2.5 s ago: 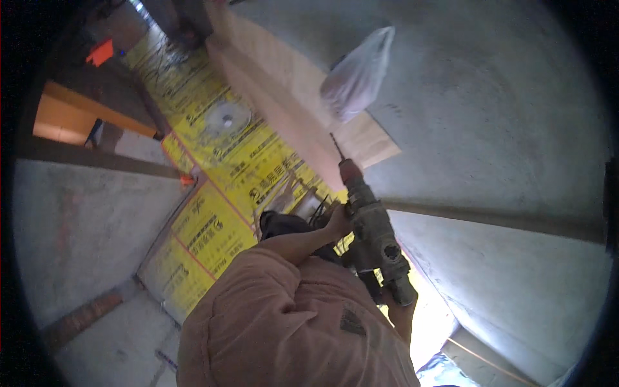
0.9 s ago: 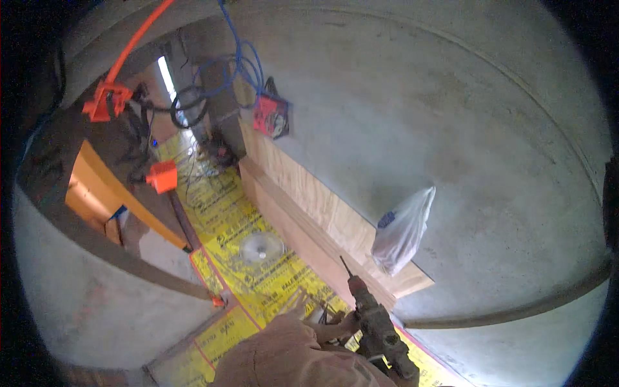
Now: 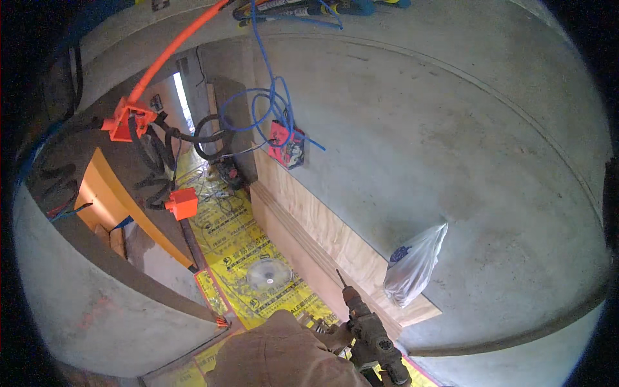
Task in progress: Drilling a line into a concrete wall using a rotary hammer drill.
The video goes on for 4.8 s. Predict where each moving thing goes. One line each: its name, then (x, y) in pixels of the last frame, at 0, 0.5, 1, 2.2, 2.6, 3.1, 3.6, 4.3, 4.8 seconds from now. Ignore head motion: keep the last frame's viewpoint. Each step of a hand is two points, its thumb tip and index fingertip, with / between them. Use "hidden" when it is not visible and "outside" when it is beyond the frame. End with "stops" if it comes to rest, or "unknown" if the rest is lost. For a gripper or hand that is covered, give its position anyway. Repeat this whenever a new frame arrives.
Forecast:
dusty corded rotary hammer drill: (373, 339) (343, 322) (316, 291) (309, 283) (319, 284) (321, 286) (321, 284) (315, 283) (318, 290)
left hand: (365, 340)/(370, 334) (324, 294)/(331, 291) (314, 290)/(322, 294) (312, 298)/(314, 297) (319, 297)/(325, 292) (310, 291)/(318, 289) (326, 295)/(331, 289) (324, 302)/(330, 293) (323, 299)/(327, 298)
right hand: (387, 372)/(391, 369) (340, 321)/(350, 313) (318, 321)/(330, 314) (321, 319)/(329, 310) (322, 318)/(332, 311) (310, 315)/(325, 307) (314, 316)/(327, 310) (306, 317)/(320, 313) (308, 318)/(321, 312)

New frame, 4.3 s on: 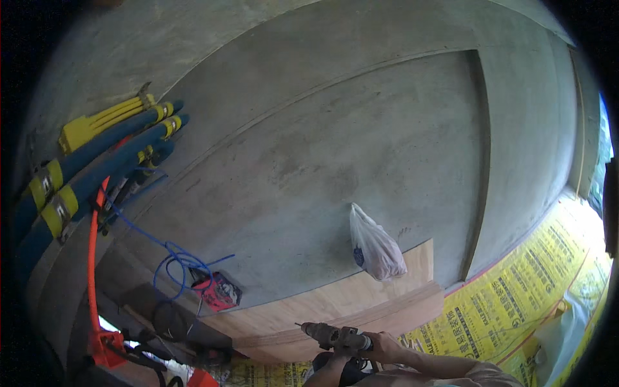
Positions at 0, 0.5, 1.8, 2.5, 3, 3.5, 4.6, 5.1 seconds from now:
dusty corded rotary hammer drill: (338, 338) (344, 337) (347, 336) (348, 338) (353, 334) (354, 332) (363, 329) (364, 325)
left hand: (363, 340)/(357, 332) (357, 339)/(359, 335) (358, 326)/(361, 325) (358, 326)/(360, 325) (356, 323)/(357, 321) (360, 324)/(361, 322) stops
right hand: (360, 354)/(362, 342) (361, 353)/(362, 341) (365, 352)/(366, 343) (363, 354)/(365, 344) (368, 351)/(369, 342) (370, 348)/(370, 338) (374, 345)/(376, 337) (389, 333)/(388, 328)

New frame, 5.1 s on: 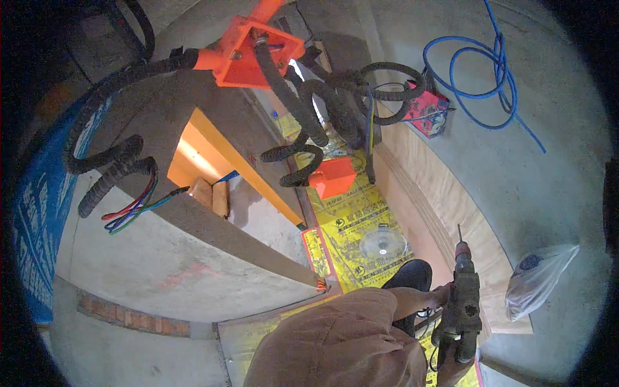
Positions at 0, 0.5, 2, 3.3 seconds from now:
dusty corded rotary hammer drill: (463, 308) (464, 313) (460, 308) (449, 297)

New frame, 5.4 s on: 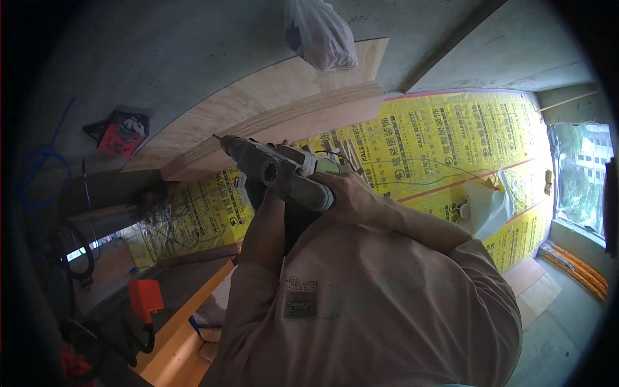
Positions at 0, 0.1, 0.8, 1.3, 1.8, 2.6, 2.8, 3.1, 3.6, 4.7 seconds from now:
dusty corded rotary hammer drill: (276, 171) (281, 168) (281, 167) (275, 169) (279, 171) (296, 76) outside hidden hidden hidden
left hand: (276, 149)/(286, 144) (282, 148)/(289, 143) (288, 152)/(293, 140) (287, 154)/(287, 141) (277, 152)/(279, 146) (303, 83)/(309, 79) outside unknown
right hand: (319, 202)/(311, 183) (319, 202)/(312, 182) (320, 204)/(310, 180) (317, 213)/(308, 179) (316, 215)/(305, 182) (371, 138)/(368, 102) (482, 38)/outside unknown

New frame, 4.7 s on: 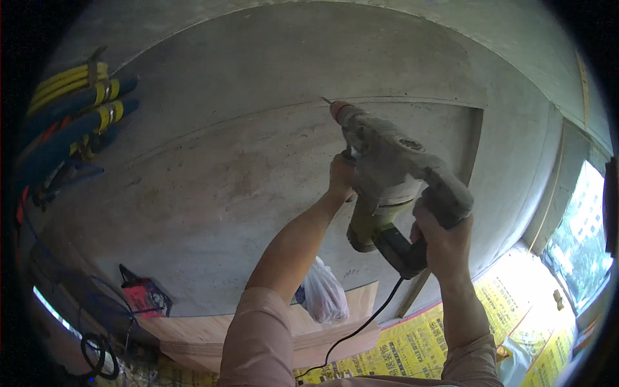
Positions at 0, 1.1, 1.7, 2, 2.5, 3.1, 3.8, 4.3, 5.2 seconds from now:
dusty corded rotary hammer drill: (389, 169) (402, 150) (398, 153) (400, 148) (405, 145) (403, 147) (402, 144) stops
left hand: (360, 157)/(360, 159) (381, 147)/(379, 150) (385, 144)/(386, 147) (386, 143)/(386, 146) (390, 141)/(390, 143) (390, 142)/(390, 141) (388, 139)/(388, 138) (391, 137)/(392, 138) (391, 132)/(393, 134)
right hand: (419, 204)/(420, 201) (430, 186)/(440, 166) (420, 194)/(437, 167) (423, 194)/(440, 172) (431, 196)/(445, 177) (427, 198)/(452, 177) (418, 193)/(439, 173) (429, 202)/(450, 175) (418, 187)/(438, 161)

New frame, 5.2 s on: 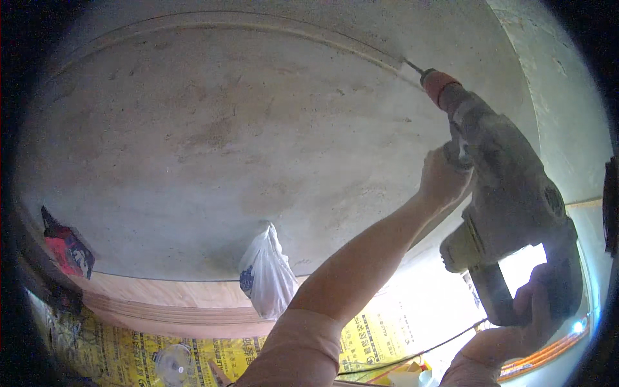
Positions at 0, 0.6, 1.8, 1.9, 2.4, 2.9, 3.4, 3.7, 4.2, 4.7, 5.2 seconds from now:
dusty corded rotary hammer drill: (506, 184) (503, 174) (508, 175) (504, 174) (505, 173) (504, 170) (504, 168) (504, 166) (499, 164) (502, 160) (497, 161)
left hand: (471, 154)/(468, 156) (469, 153)/(466, 156) (466, 153)/(464, 150) (464, 154)/(462, 152) (465, 148)/(461, 149) (464, 146)/(460, 148) (463, 145)/(459, 148) (462, 143)/(457, 145) (458, 140)/(452, 141) (459, 142)/(453, 142) (457, 138)/(449, 138)
right hand: (539, 271)/(553, 247) (540, 265)/(552, 243) (540, 269)/(547, 244) (538, 264)/(545, 244) (540, 267)/(554, 241) (538, 267)/(549, 243) (539, 261)/(545, 240) (541, 260)/(547, 238) (539, 251)/(544, 230) (539, 253)/(544, 233) (536, 248)/(539, 234)

